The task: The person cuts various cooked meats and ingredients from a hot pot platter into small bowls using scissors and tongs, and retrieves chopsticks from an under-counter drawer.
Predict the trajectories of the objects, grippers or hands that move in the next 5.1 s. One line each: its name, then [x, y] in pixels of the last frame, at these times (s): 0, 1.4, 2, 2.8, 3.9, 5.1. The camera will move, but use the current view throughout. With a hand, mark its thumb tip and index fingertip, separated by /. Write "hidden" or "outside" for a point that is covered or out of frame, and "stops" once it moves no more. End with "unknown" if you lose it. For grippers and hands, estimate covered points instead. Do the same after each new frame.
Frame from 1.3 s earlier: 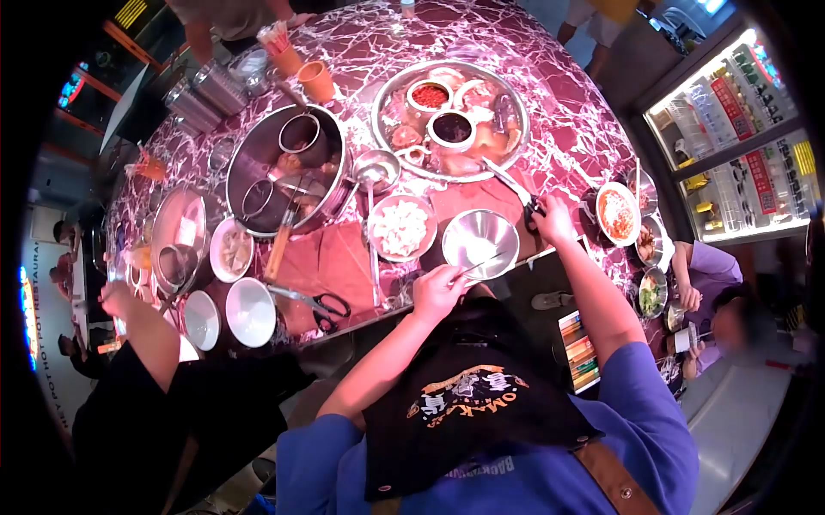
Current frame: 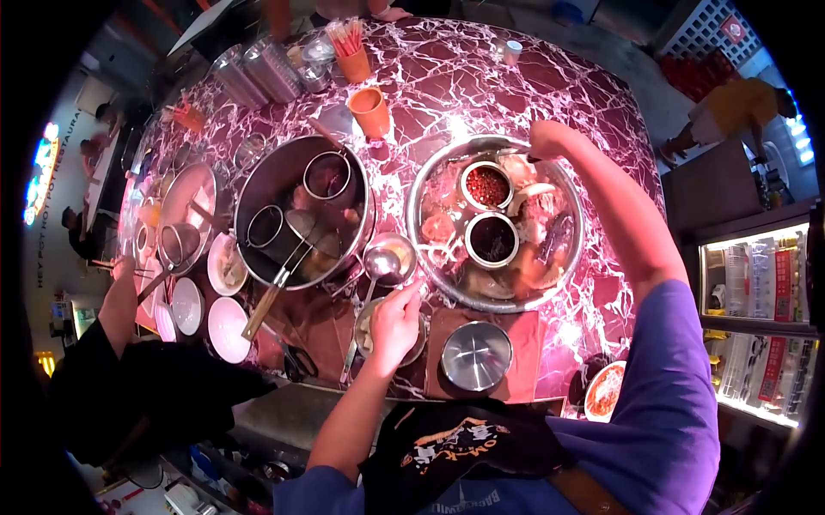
black-handled kitchen scissors: [521, 152] [587, 193] [522, 147] [540, 264] [507, 400] [554, 179]
thin metal skewer: [429, 274] [498, 156] [461, 146] [462, 244] [447, 376] [477, 178]
slice of brown cooked meat: hidden hidden [469, 129] [479, 204] [472, 342] [472, 354]
left hand: [418, 297]/[420, 285] [486, 169]/[489, 164] [454, 167]/[457, 160] [445, 271]/[453, 260] [428, 392]/[432, 383] [468, 194]/[471, 191]
right hand: [535, 158]/[540, 155] [593, 206]/[597, 181] [545, 167]/[535, 146] [552, 299]/[562, 263] [523, 427]/[525, 408] [566, 204]/[568, 177]

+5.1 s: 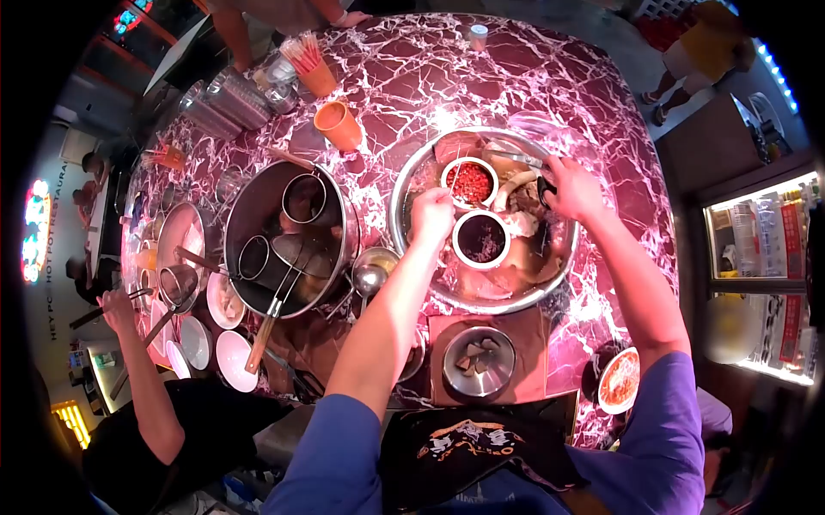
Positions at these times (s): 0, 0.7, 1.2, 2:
black-handled kitchen scissors: [536, 167] [502, 137] [494, 144] [525, 389]
thin metal skewer: [455, 178] [451, 155] [446, 159] [454, 376]
slice of brown cooked meat: hidden [455, 131] [450, 136] [470, 353]
left hand: [448, 196]/[451, 192] [447, 171]/[449, 168] [440, 180]/[443, 174] [439, 388]/[448, 385]
right hand: [552, 192]/[551, 163] [527, 156]/[516, 133] [515, 156]/[500, 132] [545, 415]/[546, 392]

